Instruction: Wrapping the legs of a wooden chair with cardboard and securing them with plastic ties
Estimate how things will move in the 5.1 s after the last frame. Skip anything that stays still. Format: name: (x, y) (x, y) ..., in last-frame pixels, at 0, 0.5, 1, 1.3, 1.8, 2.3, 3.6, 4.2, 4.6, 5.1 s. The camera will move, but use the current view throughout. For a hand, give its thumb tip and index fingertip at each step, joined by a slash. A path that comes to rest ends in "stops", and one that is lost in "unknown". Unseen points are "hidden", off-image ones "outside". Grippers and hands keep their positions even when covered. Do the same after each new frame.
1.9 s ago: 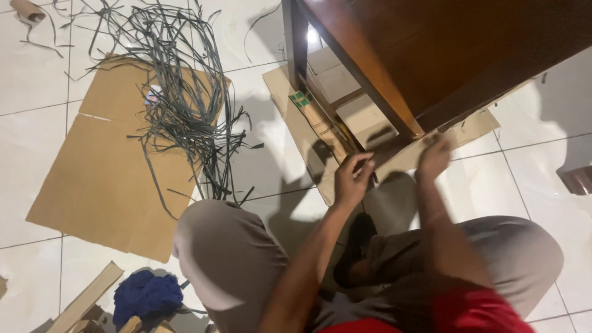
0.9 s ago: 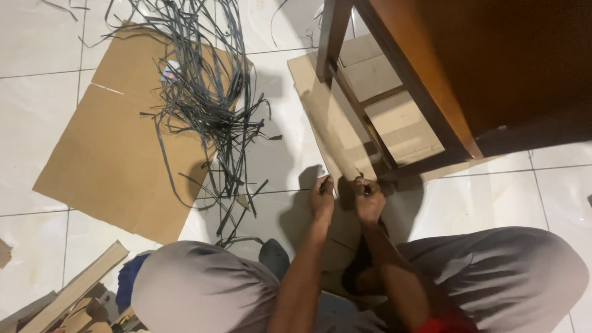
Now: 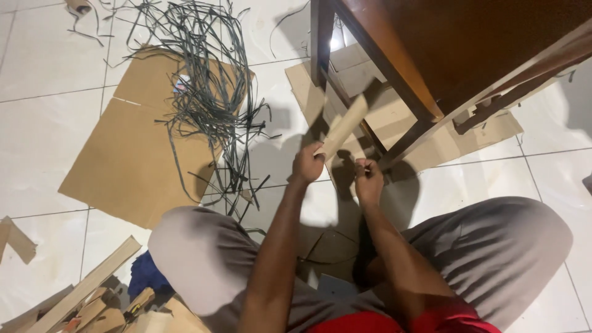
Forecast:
folded cardboard strip with green print: (347, 125) (321, 136) (323, 112) (342, 106) (310, 104) (333, 99) (336, 101) (346, 113) stops
left hand: (324, 155)/(323, 145) (310, 153)/(312, 146) (336, 135)/(324, 133) (332, 137)/(328, 128) (328, 127)/(334, 117) (352, 117)/(339, 120) (344, 134)/(336, 138) (295, 167)/(289, 164) (273, 171)/(265, 169) (238, 152)/(232, 152)
right hand: (359, 165)/(358, 165) (328, 151)/(332, 143) (341, 147)/(342, 136) (343, 147)/(343, 139) (343, 147)/(344, 128) (355, 148)/(364, 124) (351, 135)/(361, 122) (329, 151)/(335, 138) (318, 206)/(312, 187) (302, 216)/(303, 189)

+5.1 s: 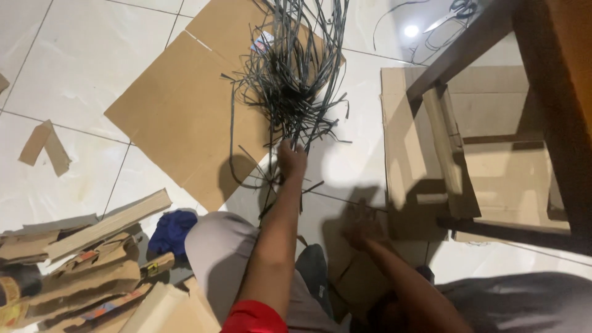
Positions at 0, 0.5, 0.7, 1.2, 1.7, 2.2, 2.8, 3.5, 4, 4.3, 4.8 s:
bundle of dark plastic ties: (296, 83) (294, 81) (293, 81) (279, 89) (289, 94) (277, 96) stops
single dark plastic tie: hidden hidden hidden hidden hidden (312, 192) (344, 167) (336, 181) (366, 186) (349, 183) (299, 190)
left hand: (298, 144)/(291, 140) (271, 91)/(256, 110) (273, 96)/(254, 104) (238, 92)/(225, 98) (290, 159)/(280, 160) (315, 196)/(311, 190) (352, 172)/(350, 168) (338, 181)/(338, 178) (364, 176)/(359, 160) (325, 160)/(321, 155) (258, 182)/(254, 177)
right hand: (341, 234)/(350, 205) (336, 245)/(351, 209) (335, 247)/(350, 210) (337, 244)/(350, 209) (336, 240)/(345, 209) (341, 243)/(345, 223) (363, 226)/(363, 218) (365, 232)/(369, 234) (375, 202)/(367, 204) (370, 204)/(364, 208) (331, 198)/(328, 201)

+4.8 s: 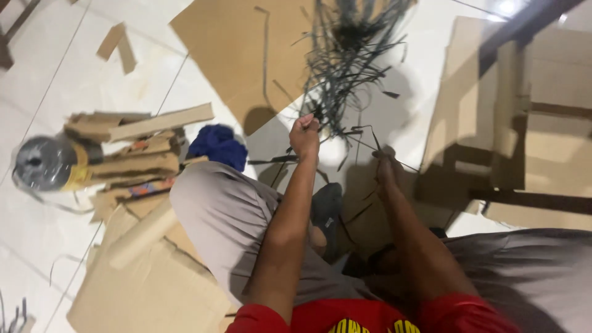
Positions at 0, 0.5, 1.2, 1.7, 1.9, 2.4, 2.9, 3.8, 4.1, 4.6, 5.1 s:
curled plain cardboard piece: (143, 236) (143, 236) (139, 220) (141, 180) (158, 159) (227, 133) (387, 81) outside outside outside outside
single dark plastic tie: (352, 139) (276, 148) (258, 152) (252, 154) (254, 155) (307, 152) (421, 130) (567, 213) (573, 206) outside outside
left hand: (315, 122)/(312, 117) (254, 149)/(253, 149) (203, 183)/(213, 171) (215, 174)/(221, 170) (235, 163)/(243, 161) (314, 153)/(320, 154) (421, 102)/(388, 88) (541, 177)/(539, 173) (583, 164)/outside outside/(583, 175) outside
right hand: (382, 154)/(377, 157) (299, 149)/(297, 151) (288, 161)/(290, 159) (277, 159)/(280, 158) (266, 146)/(266, 147) (292, 139)/(299, 142) (412, 153)/(413, 145) (569, 202)/outside (579, 200)/outside outside outside

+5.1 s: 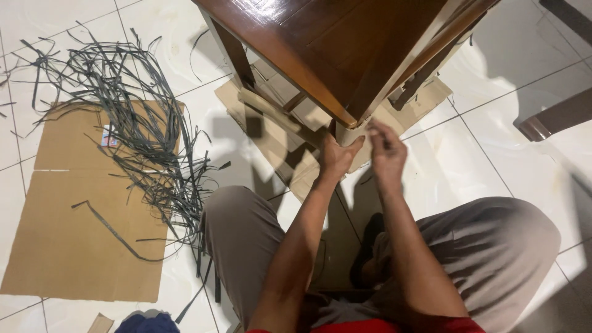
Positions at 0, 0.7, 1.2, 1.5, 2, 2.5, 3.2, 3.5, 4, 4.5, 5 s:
single dark plastic tie: (370, 130) (337, 142) (323, 141) (324, 141) (340, 143) (337, 145) (328, 155) (338, 150) (337, 152) (341, 150) (338, 142)
left hand: (363, 138)/(345, 122) (342, 150)/(339, 132) (331, 135)/(330, 130) (332, 138)/(333, 136) (340, 140)/(338, 143) (342, 141)/(340, 142) (335, 155)/(335, 152) (336, 156)/(337, 150) (335, 159)/(334, 152) (334, 152)/(336, 149) (336, 141)/(335, 140)
right hand: (376, 131)/(374, 121) (340, 142)/(349, 123) (338, 140)/(352, 126) (338, 137)/(358, 117) (344, 141)/(360, 136) (346, 149)/(343, 151) (323, 170)/(319, 176) (348, 151)/(343, 153) (340, 143)/(339, 146) (344, 144)/(345, 145) (338, 145)/(339, 147)

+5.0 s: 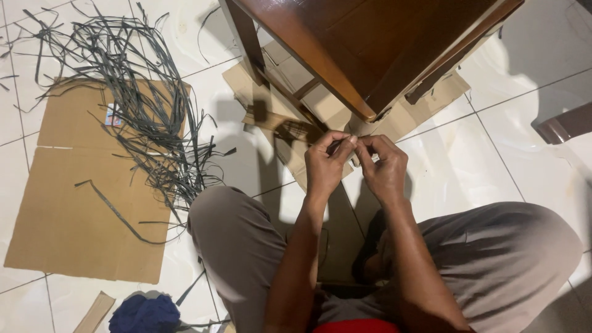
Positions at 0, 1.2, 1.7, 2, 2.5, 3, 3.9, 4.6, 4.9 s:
left hand: (353, 140)/(353, 138) (340, 131)/(356, 135) (352, 150)/(354, 138) (350, 146)/(351, 143) (340, 130)/(345, 134) (336, 120)/(340, 125) (335, 133)/(344, 137) (334, 130)/(341, 136) (351, 145)/(358, 151)
right hand: (355, 144)/(356, 147) (358, 144)/(356, 145) (355, 144)/(352, 146) (358, 143)/(355, 144) (358, 147)/(360, 144) (374, 153)/(366, 148) (388, 150)/(386, 137) (374, 152)/(368, 139) (364, 153)/(355, 142)

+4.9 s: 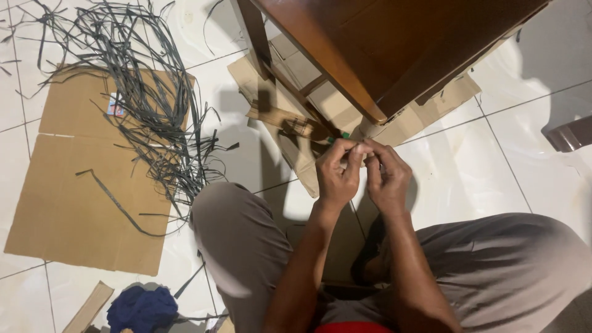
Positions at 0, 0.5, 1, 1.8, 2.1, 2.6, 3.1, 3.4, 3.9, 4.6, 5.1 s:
single dark plastic tie: (363, 143) (370, 141) (365, 139) (363, 135) (362, 133) (362, 131) (361, 133) (359, 134) (364, 138) (369, 143) (371, 142)
left hand: (359, 144)/(365, 150) (370, 144)/(371, 143) (356, 139)/(366, 137) (357, 139)/(363, 138) (358, 139)/(363, 139) (356, 137)/(363, 137) (356, 143)/(359, 138) (356, 140)/(359, 136) (350, 129)/(354, 127) (331, 146)/(330, 141) (325, 173)/(325, 170)
right hand: (372, 152)/(362, 141) (371, 144)/(366, 147) (371, 142)/(367, 147) (371, 142)/(370, 140) (371, 143)/(369, 139) (369, 145)/(366, 140) (366, 147)/(363, 141) (364, 145)/(362, 141) (379, 147)/(374, 151) (385, 161)/(377, 171) (359, 173)/(355, 183)

